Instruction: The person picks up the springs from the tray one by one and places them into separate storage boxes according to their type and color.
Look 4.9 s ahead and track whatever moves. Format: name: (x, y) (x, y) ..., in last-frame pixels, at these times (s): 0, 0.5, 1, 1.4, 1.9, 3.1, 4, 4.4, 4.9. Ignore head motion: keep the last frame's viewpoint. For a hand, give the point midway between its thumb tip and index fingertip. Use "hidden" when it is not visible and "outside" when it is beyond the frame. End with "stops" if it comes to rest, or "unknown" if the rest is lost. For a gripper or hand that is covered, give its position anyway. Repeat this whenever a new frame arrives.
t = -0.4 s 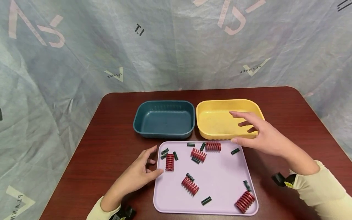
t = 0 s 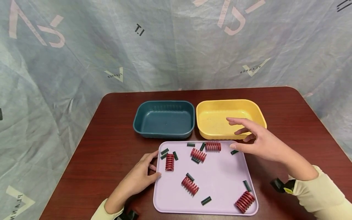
large red coil spring: (213, 147) (213, 147) (213, 147) (213, 147) (213, 148) (218, 151) (227, 115) (226, 99) (220, 100)
right hand: (230, 134) (226, 141) (222, 147) (217, 151) (213, 151) (220, 150) (231, 113) (229, 97) (222, 98)

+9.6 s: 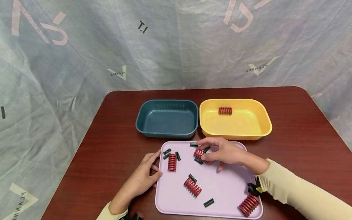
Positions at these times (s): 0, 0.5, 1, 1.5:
large red coil spring: (201, 155) (201, 157) (204, 158) (210, 151)
right hand: (200, 152) (200, 156) (203, 155) (209, 146)

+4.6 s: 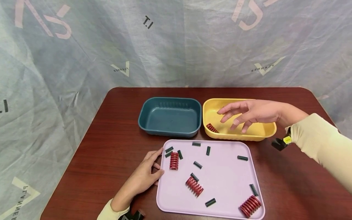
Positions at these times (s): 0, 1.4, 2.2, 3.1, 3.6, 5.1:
right hand: (228, 119) (257, 155) (252, 166) stops

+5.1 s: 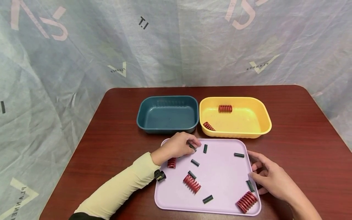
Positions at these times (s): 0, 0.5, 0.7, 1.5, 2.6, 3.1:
small dark green spring: (193, 147) (193, 148) (193, 146) (179, 122) (176, 106) (173, 111)
left hand: (198, 149) (199, 149) (198, 148) (183, 119) (179, 106) (174, 107)

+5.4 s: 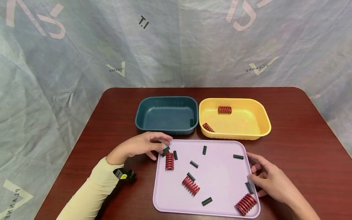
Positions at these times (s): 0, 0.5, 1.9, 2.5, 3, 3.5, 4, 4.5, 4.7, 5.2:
small dark green spring: (166, 149) (169, 150) (167, 146) (171, 150) (169, 136) (167, 118) (171, 105) (172, 110) (172, 111) (171, 120)
left hand: (169, 144) (172, 146) (177, 150) (178, 146) (174, 135) (171, 116) (174, 106) stops

